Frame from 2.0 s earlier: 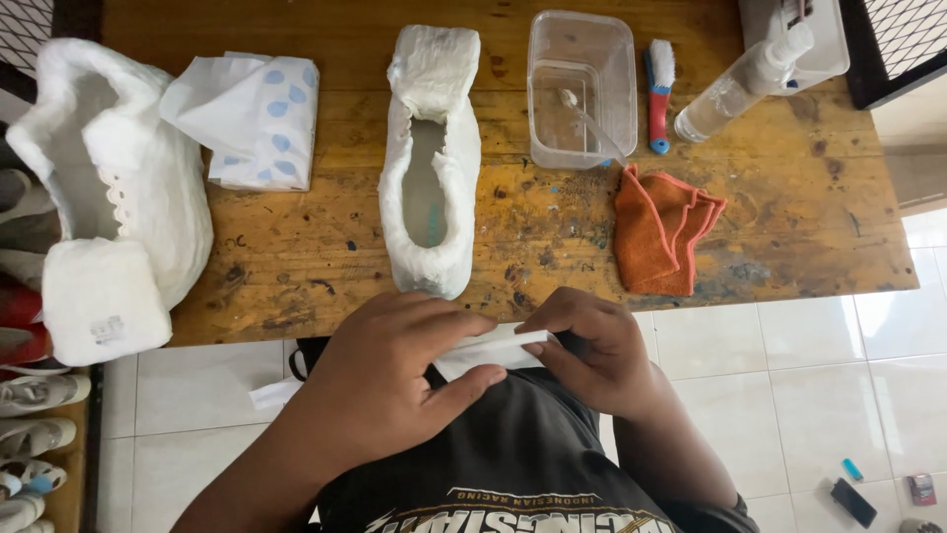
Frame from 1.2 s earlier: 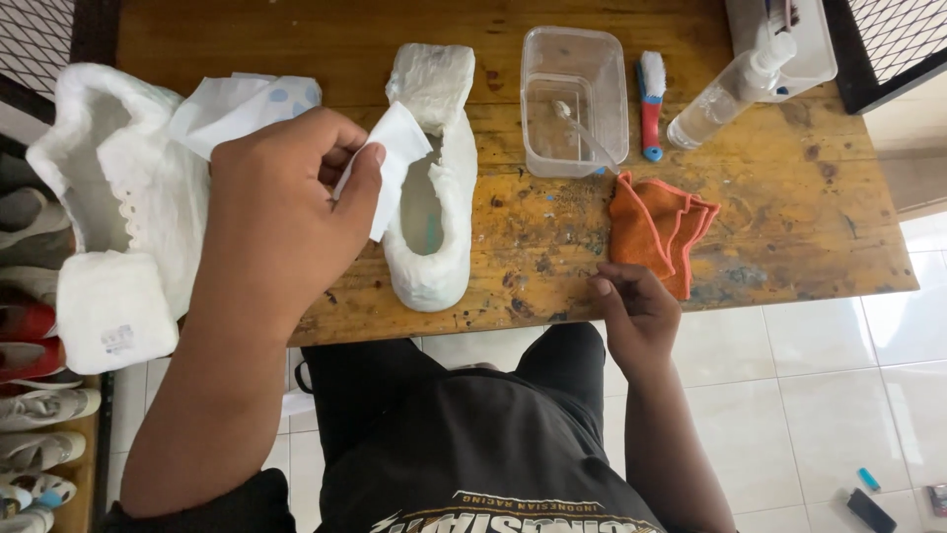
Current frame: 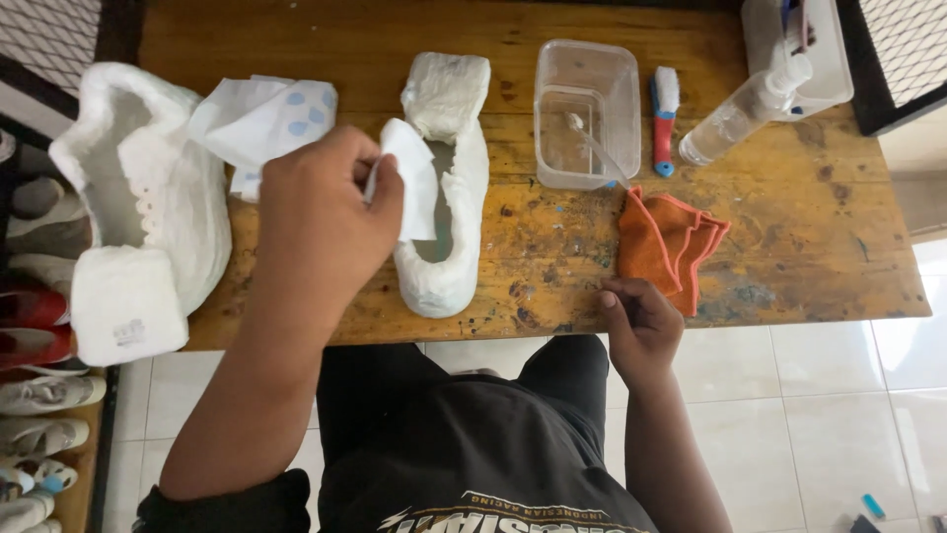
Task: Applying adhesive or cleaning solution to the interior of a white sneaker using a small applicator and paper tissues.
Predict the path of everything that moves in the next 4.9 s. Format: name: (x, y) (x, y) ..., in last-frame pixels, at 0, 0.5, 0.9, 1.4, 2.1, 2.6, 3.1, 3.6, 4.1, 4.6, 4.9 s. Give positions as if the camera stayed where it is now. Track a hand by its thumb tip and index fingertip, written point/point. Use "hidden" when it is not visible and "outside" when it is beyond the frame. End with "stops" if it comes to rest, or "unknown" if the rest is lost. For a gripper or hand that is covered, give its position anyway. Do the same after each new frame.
folded white tissue piece: (410, 181) (418, 155) (428, 157) (431, 166) (425, 179) (401, 166) (500, 269) (484, 262) (475, 251) (403, 175) (419, 172)
left hand: (388, 161)/(385, 181) (407, 159)/(391, 180) (416, 164)/(400, 184) (417, 151)/(408, 170) (415, 153)/(407, 169) (378, 128)/(377, 142) (495, 265)/(469, 262) (468, 245)/(465, 234) (453, 237)/(483, 244) (384, 158)/(395, 173) (406, 153)/(409, 168)
right hand: (607, 293)/(605, 291) (609, 293)/(609, 290) (608, 293)/(606, 291) (606, 294)/(604, 292) (570, 287)/(571, 277) (542, 254)/(544, 247) (532, 280)/(529, 192) (533, 260)/(535, 257) (507, 258)/(512, 247) (612, 248)/(612, 244) (604, 266)/(604, 259)

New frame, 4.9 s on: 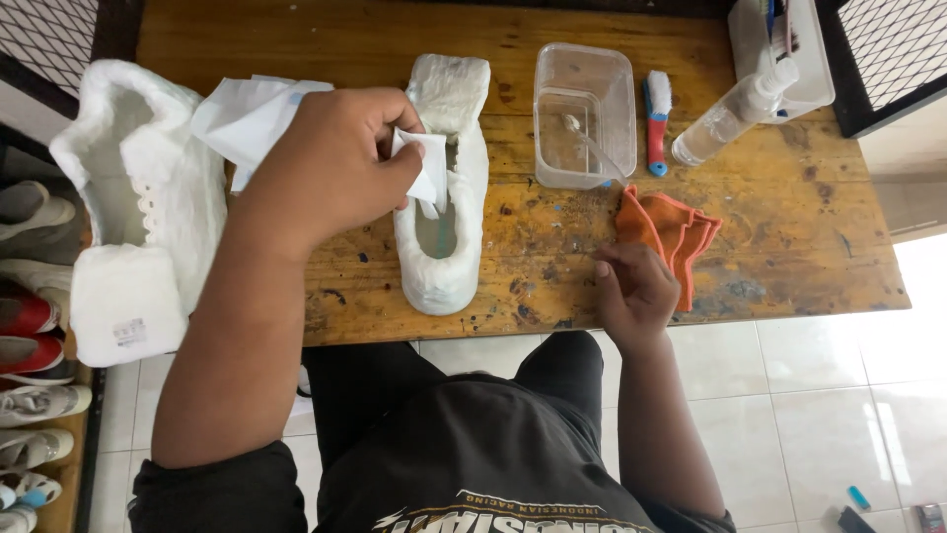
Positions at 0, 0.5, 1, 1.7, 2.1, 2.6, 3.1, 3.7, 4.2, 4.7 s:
folded white tissue piece: (426, 167) (424, 165) (419, 167) (432, 161) (425, 143) (432, 148) (420, 146) (400, 172) (409, 192) (412, 180)
left hand: (414, 149)/(417, 164) (418, 144)/(415, 160) (418, 149)/(410, 163) (421, 171)/(418, 150) (412, 165)/(413, 128) (424, 168)/(421, 133) (414, 165)/(407, 130) (380, 186)/(372, 130) (381, 196)/(394, 175) (396, 202)/(406, 154)
right hand: (603, 261)/(602, 255) (552, 218)/(557, 218) (450, 167)/(457, 169) (466, 141)/(440, 139) (513, 77)/(478, 57) (477, 209)/(457, 186) (452, 175)/(445, 157) (424, 161)/(408, 159) (430, 168)/(415, 168) (444, 217)/(433, 207)

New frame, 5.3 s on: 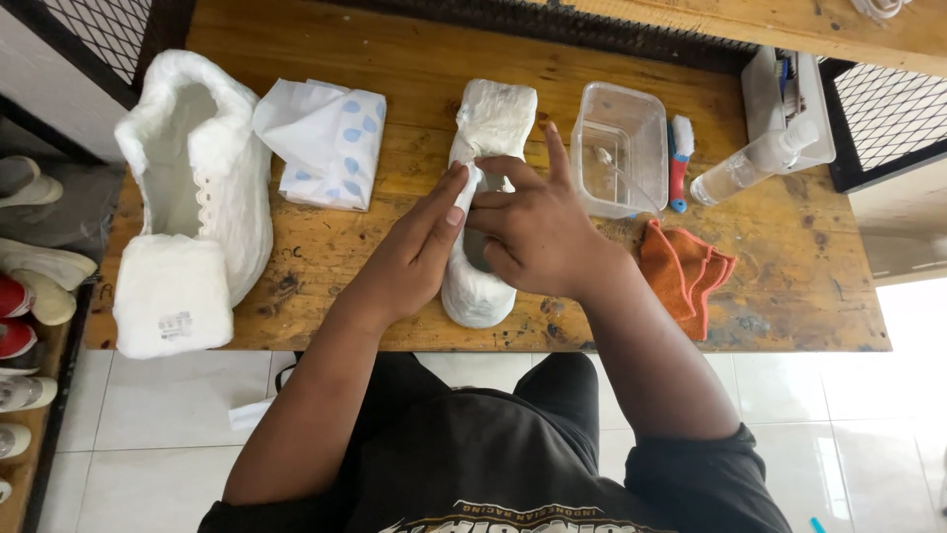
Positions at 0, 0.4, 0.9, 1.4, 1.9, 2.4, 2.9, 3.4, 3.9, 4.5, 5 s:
left hand: (458, 211)/(468, 169) (454, 194)/(474, 159) (455, 196)/(473, 158) (454, 199)/(472, 160) (449, 207)/(463, 164) (449, 207)/(472, 160) (459, 231)/(476, 166) (465, 292)/(471, 188) (459, 183)/(460, 161) (541, 189)/(482, 206) (538, 199)/(449, 209)
right hand: (497, 241)/(470, 228) (490, 236)/(486, 230) (494, 229)/(490, 223) (483, 235)/(486, 219) (482, 243)/(482, 243) (563, 231)/(526, 225) (623, 278)/(601, 270) (614, 292)/(594, 289) (617, 290)/(597, 288) (637, 287)/(607, 287) (650, 291)/(610, 286)

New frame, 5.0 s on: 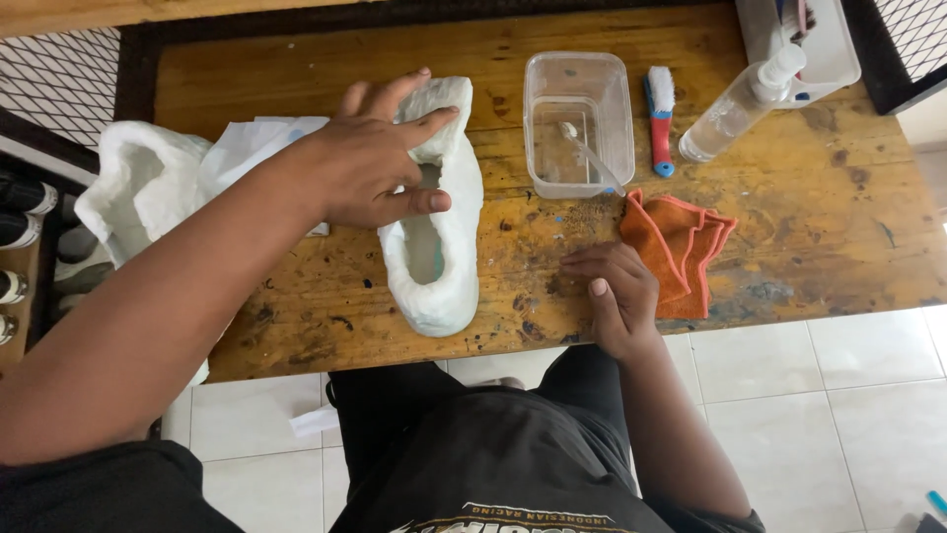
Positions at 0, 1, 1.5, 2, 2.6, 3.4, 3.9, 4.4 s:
folded white tissue piece: (389, 207) (389, 207) (389, 207) (389, 207) (391, 216) (394, 227) (400, 225) (391, 219)
left hand: (449, 202)/(382, 222) (431, 208)/(401, 214) (328, 247)/(350, 161) (345, 238)/(399, 180) (382, 274)/(418, 203) (401, 239)/(422, 217) (404, 236)/(414, 186) (395, 233)/(419, 188)

